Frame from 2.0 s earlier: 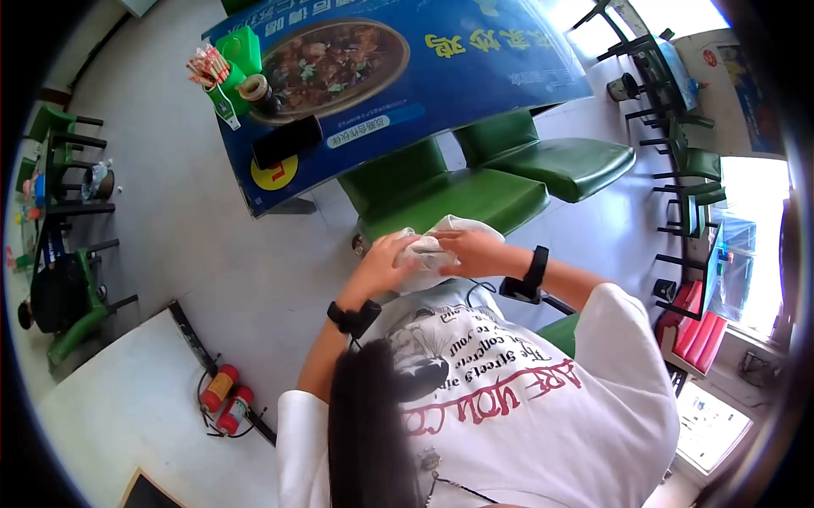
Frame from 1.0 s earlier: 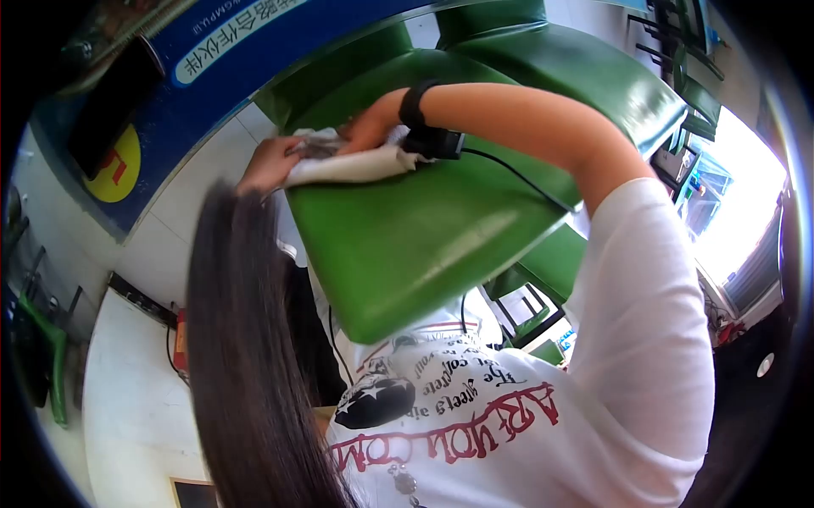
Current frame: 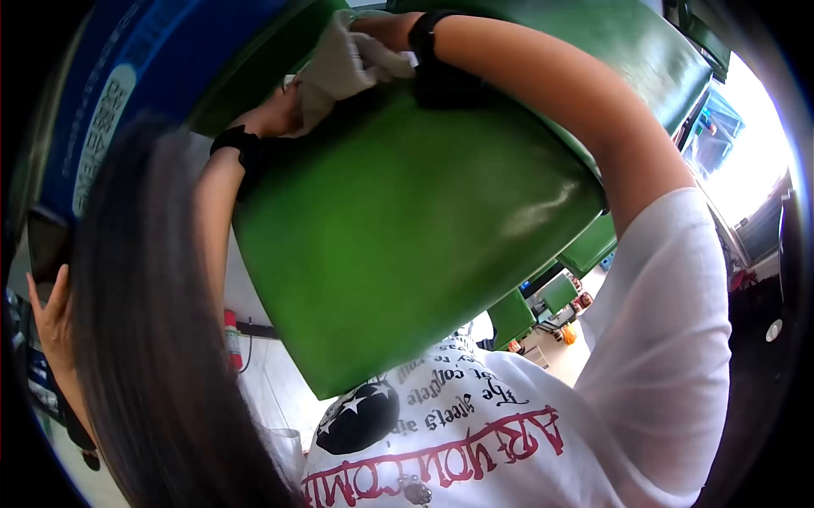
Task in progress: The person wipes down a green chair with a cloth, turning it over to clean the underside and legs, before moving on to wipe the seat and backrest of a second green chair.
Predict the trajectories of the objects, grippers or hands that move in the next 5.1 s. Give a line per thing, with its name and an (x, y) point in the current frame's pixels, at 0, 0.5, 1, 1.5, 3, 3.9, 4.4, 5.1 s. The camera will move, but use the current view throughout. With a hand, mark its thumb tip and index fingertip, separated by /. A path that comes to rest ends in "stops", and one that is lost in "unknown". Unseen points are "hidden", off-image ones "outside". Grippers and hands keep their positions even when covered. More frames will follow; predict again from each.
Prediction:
white cloth: (341, 63) (367, 190) (458, 330) (578, 196) (213, 415) hidden hidden hidden
left hand: (302, 120)/(301, 85) (389, 228)/(390, 175) (413, 346)/(414, 300) (595, 111)/(583, 118) (190, 413)/(186, 398) unknown
right hand: (351, 67)/(344, 66) (407, 194)/(402, 176) (477, 356)/(481, 350) (606, 219)/(627, 207) (232, 420)/(208, 421) unknown

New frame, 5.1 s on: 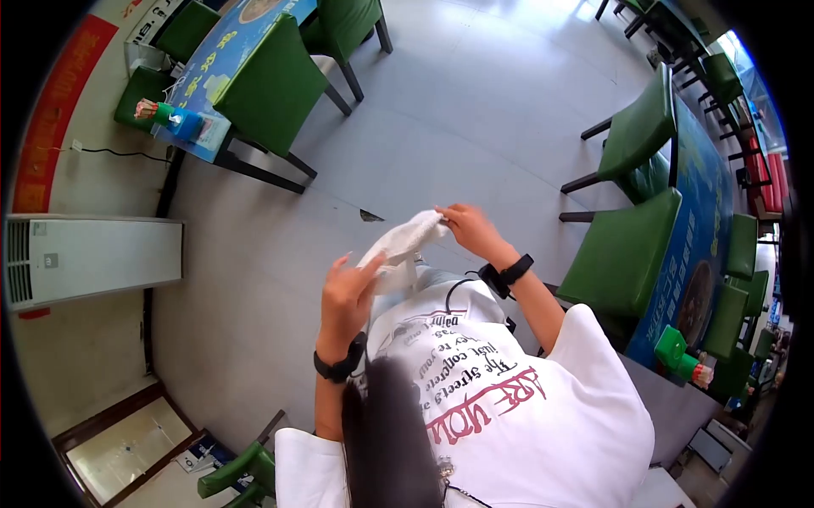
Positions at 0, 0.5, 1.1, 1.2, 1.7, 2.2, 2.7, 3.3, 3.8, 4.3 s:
white cloth: (404, 244) (267, 79) (251, 62) (248, 59) (261, 30) (225, 82) (255, 37) (245, 57) (242, 65) (256, 69)
green padded chair: (272, 95) (272, 95) (272, 95) (272, 95) (272, 95) (272, 95) (272, 95) (272, 95) (296, 55) (292, 61)
left hand: (370, 277)/(382, 256) (224, 132)/(230, 122) (233, 87)/(228, 82) (239, 78)/(234, 74) (264, 36)/(260, 37) (209, 103)/(203, 103) (267, 40)/(260, 35) (229, 81)/(229, 78) (245, 85)/(233, 78) (256, 90)/(246, 83)
right hand: (450, 219)/(437, 209) (316, 49)/(307, 39) (236, 77)/(241, 73) (242, 66)/(246, 62) (268, 30)/(267, 30) (226, 87)/(215, 91) (274, 16)/(267, 18) (249, 67)/(238, 64) (249, 69)/(236, 66) (267, 62)/(260, 64)

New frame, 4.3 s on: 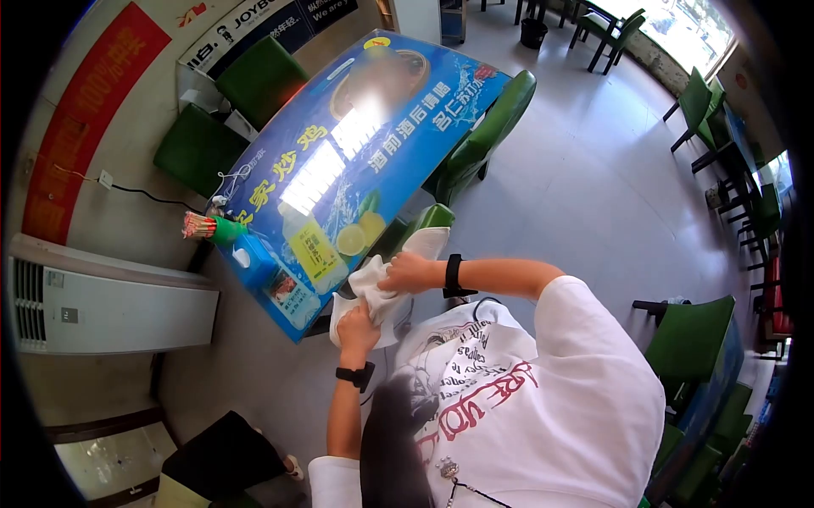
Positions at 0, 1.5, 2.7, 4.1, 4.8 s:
white cloth: (379, 286) (435, 324) (449, 298) (463, 278) (458, 283)
green padded chair: (410, 241) (420, 274) stops
left hand: (379, 321)/(365, 302) (424, 330)/(429, 318) (438, 322)/(450, 309) (449, 328)/(470, 305) (454, 303)/(461, 292)
right hand: (398, 286)/(388, 286) (438, 315)/(450, 298) (476, 300)/(457, 296) (494, 255)/(472, 257) (477, 277)/(466, 276)

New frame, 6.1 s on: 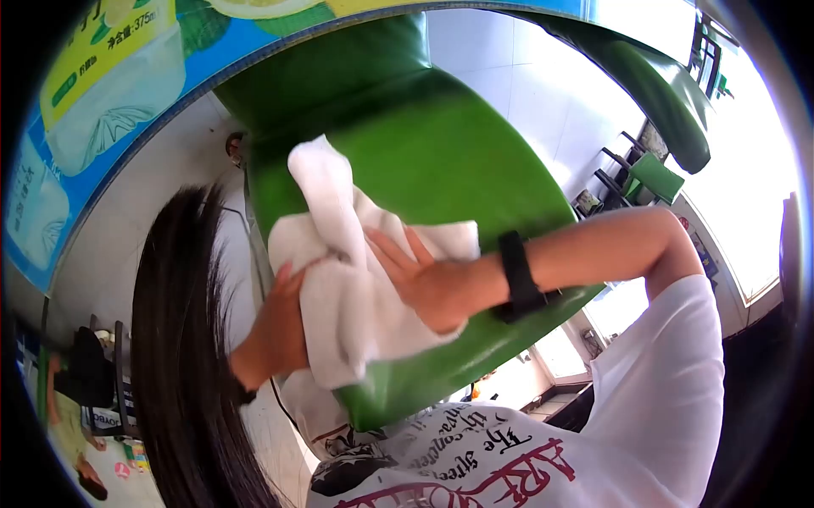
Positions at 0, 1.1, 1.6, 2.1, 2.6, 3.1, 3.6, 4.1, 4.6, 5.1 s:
white cloth: (356, 273) (500, 273) (459, 163) (417, 93) (506, 288) (477, 352) (363, 439) (536, 390) (601, 316) (527, 144)
left hand: (350, 351)/(351, 284) (421, 415)/(451, 373) (427, 226)/(418, 183) (404, 129)/(386, 120) (417, 375)/(435, 323) (413, 425)/(432, 406) (306, 486)/(322, 469) (423, 451)/(467, 440) (548, 361)/(578, 337) (547, 160)/(516, 151)
right hand: (425, 309)/(394, 275) (561, 307)/(536, 257) (515, 203)/(500, 154) (453, 113)/(449, 96) (561, 315)/(551, 295) (492, 349)/(507, 337) (362, 430)/(364, 437) (514, 369)/(558, 370) (598, 311)/(609, 295) (519, 136)/(524, 119)

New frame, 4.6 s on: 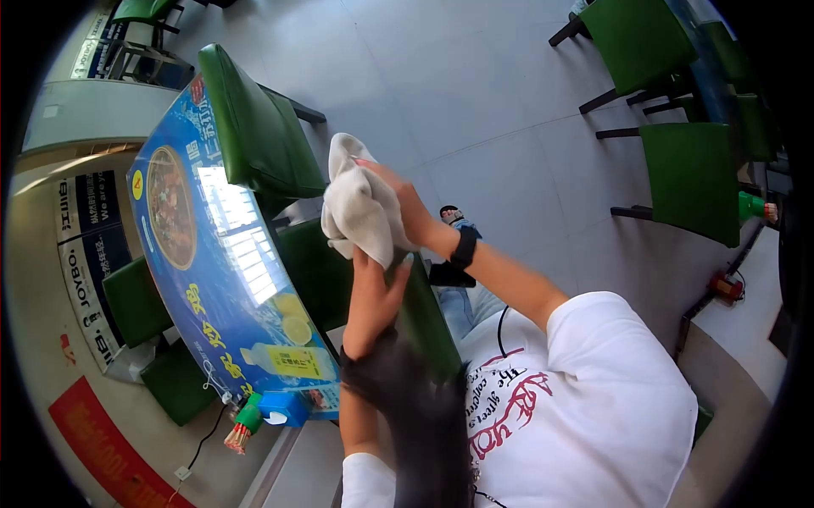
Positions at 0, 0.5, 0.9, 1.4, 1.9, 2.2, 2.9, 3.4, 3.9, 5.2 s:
white cloth: (360, 206) (358, 181) (364, 187) (352, 191) (358, 196) (362, 185) (368, 185) (359, 175) (374, 193) (427, 237)
left hand: (405, 266)/(385, 229) (343, 201)/(359, 202) (356, 207)/(369, 209) (354, 243)/(365, 229) (361, 235)/(369, 224) (359, 218)/(366, 212) (359, 204)/(373, 209) (337, 217)/(351, 206) (338, 253)/(341, 216) (408, 283)/(379, 242)
right hand: (365, 200)/(357, 175) (359, 181)/(351, 174) (360, 187)/(356, 185) (373, 196)/(355, 186) (368, 192)/(357, 186) (364, 186)/(359, 183) (375, 186)/(374, 184) (399, 186)/(386, 178) (429, 186)/(419, 167) (422, 229)/(410, 220)

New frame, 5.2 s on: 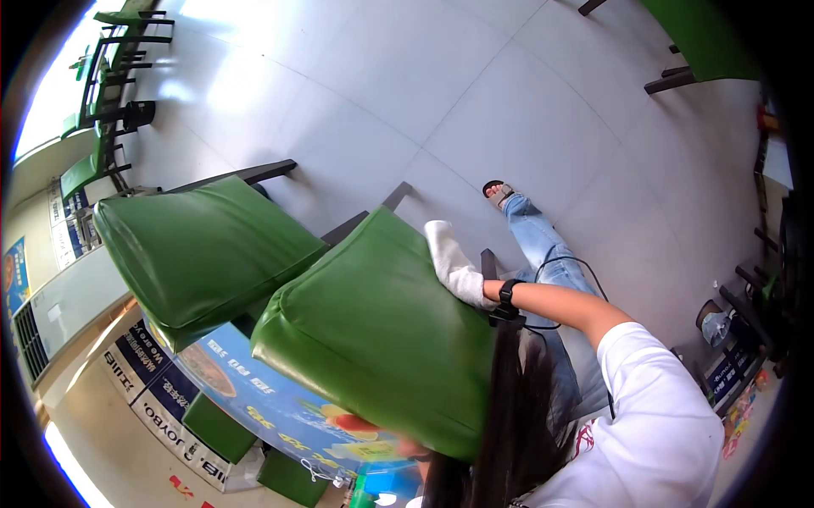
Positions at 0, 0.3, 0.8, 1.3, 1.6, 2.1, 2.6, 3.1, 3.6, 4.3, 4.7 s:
white cloth: (455, 264) (432, 261) (393, 237) (452, 252) (446, 292) (504, 345) (489, 288) (471, 262) (469, 296) (511, 269) (528, 268)
green padded chair: (388, 330) (388, 330) (380, 376) (384, 326) (391, 342) (395, 356) (395, 356) (395, 356) (408, 362) (406, 306) (409, 280)
left hand: (415, 448)/(337, 402) (402, 437)/(335, 394) (378, 437)/(352, 364) (367, 428)/(360, 373) (366, 414)/(353, 365) (540, 480)/(526, 473) (552, 322)/(550, 312) (512, 288)/(506, 285) (529, 371)/(515, 394) (513, 350)/(486, 378) (525, 314)/(505, 330)
right hand: (442, 258)/(422, 250) (421, 255)/(402, 247) (406, 287)/(381, 280) (463, 230)/(455, 226) (471, 263)/(460, 249) (494, 397)/(478, 399) (495, 321)/(484, 321) (484, 290)/(475, 288) (476, 305)/(465, 301) (534, 274)/(519, 264) (517, 282)/(502, 272)

